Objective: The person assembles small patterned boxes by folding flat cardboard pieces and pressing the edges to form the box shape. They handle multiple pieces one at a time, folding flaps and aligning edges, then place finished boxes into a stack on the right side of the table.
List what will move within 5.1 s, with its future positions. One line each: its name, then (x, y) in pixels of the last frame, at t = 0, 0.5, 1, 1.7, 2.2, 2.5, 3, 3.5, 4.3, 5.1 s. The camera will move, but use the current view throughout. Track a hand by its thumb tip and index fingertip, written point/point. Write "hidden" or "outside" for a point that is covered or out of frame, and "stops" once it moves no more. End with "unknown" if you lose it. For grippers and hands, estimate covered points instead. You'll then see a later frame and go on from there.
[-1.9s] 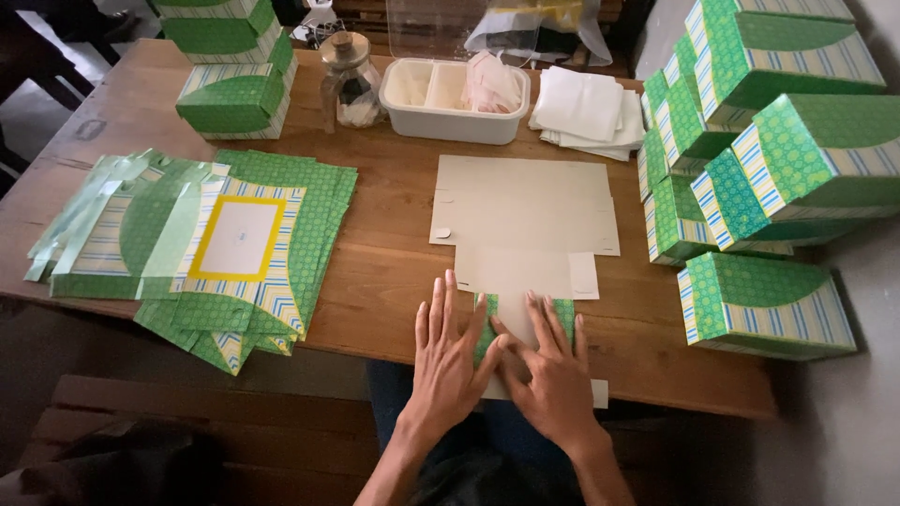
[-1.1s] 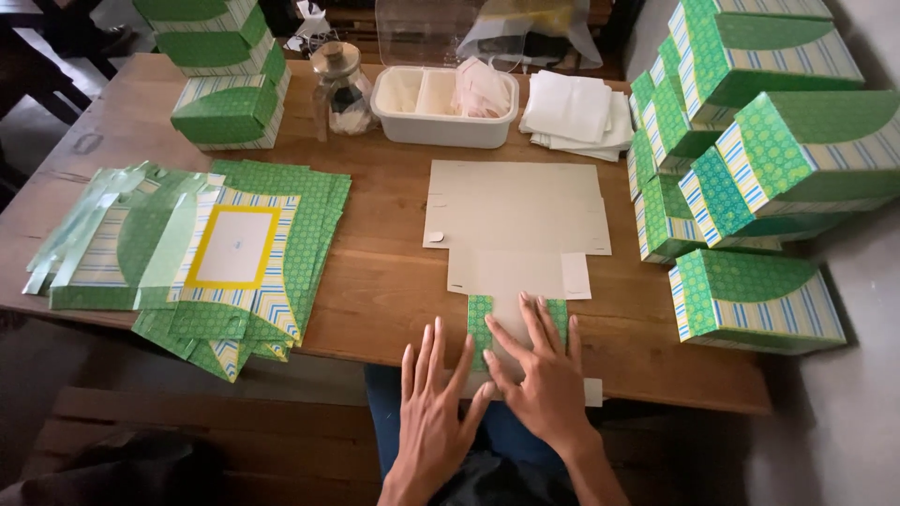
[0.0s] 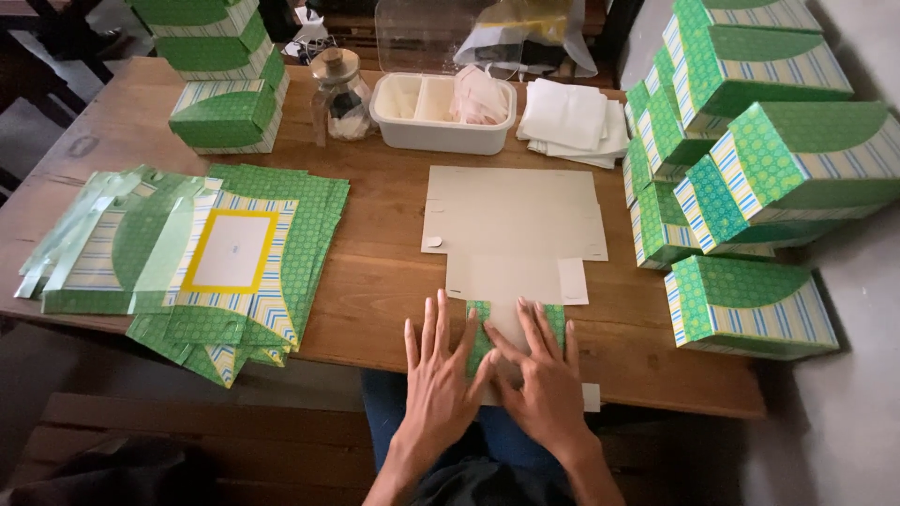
green patterned cardboard box blank: (515, 271) (515, 272) (516, 271) (513, 274) (512, 279) (503, 295) (505, 352) (534, 414) (516, 396) (523, 390)
left hand: (494, 357)/(477, 309) (494, 408)/(475, 353) (494, 334)/(472, 286) (491, 398)/(473, 342) (452, 344)/(476, 298) (447, 356)/(472, 316) (461, 392)/(441, 381) (453, 388)/(435, 363) (575, 371)/(570, 307) (574, 369)/(556, 297)
right hand: (488, 362)/(484, 322) (486, 361)/(483, 324) (486, 362)/(485, 325) (489, 366)/(482, 326) (561, 367)/(514, 338) (595, 374)/(556, 354) (618, 387)/(622, 390) (640, 367)/(622, 348) (592, 312)/(581, 314) (563, 332)/(568, 291)

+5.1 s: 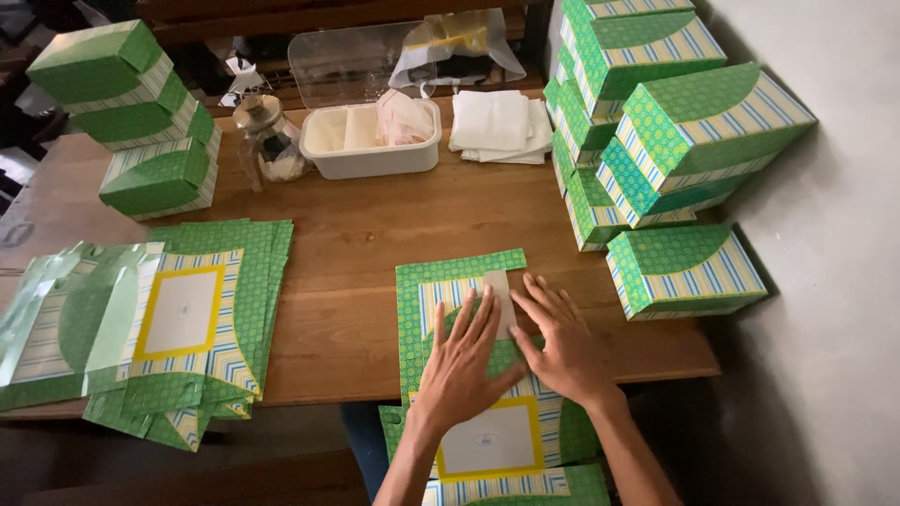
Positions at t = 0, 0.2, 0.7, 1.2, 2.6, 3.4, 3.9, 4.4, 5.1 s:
left hand: (526, 363)/(498, 297) (533, 370)/(499, 297) (534, 367)/(498, 295) (529, 369)/(494, 298) (527, 368)/(493, 297) (521, 371)/(483, 288) (425, 353)/(370, 315) (437, 360)/(388, 317) (439, 331)/(400, 293)
right hand: (512, 329)/(511, 289) (511, 316)/(522, 268) (504, 274)/(519, 234) (513, 325)/(525, 278) (514, 338)/(522, 289) (507, 291)/(512, 245) (464, 321)/(464, 281) (450, 328)/(462, 279) (449, 326)/(463, 285)

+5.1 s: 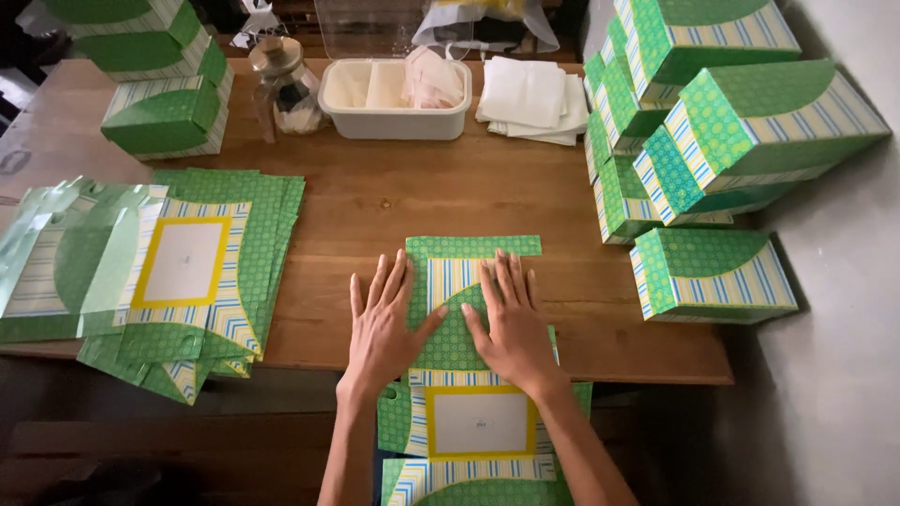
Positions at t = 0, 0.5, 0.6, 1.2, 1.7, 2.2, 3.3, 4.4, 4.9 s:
left hand: (451, 310)/(413, 266) (454, 309)/(406, 264) (453, 310)/(409, 265) (445, 258)/(423, 235) (437, 261)/(426, 234) (439, 328)/(405, 279) (459, 359)/(438, 311) (455, 312)/(437, 278) (453, 359)/(435, 314)
right hand: (462, 306)/(480, 265) (463, 307)/(480, 265) (463, 307)/(479, 265) (463, 305)/(477, 263) (463, 305)/(477, 262) (463, 304)/(479, 262) (455, 310)/(450, 278) stops

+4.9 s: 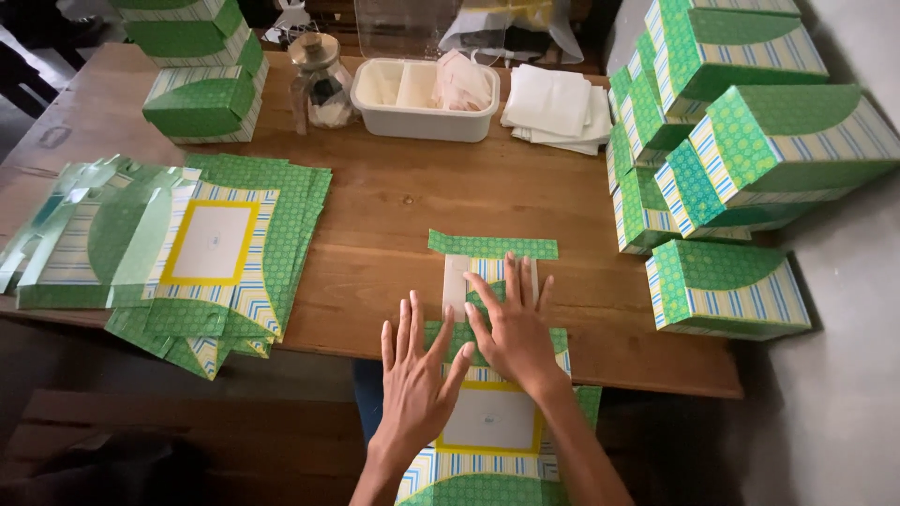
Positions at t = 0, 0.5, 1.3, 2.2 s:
left hand: (469, 350)/(453, 307) (465, 288)/(449, 260) (471, 334)/(460, 297) (471, 297)/(459, 260)

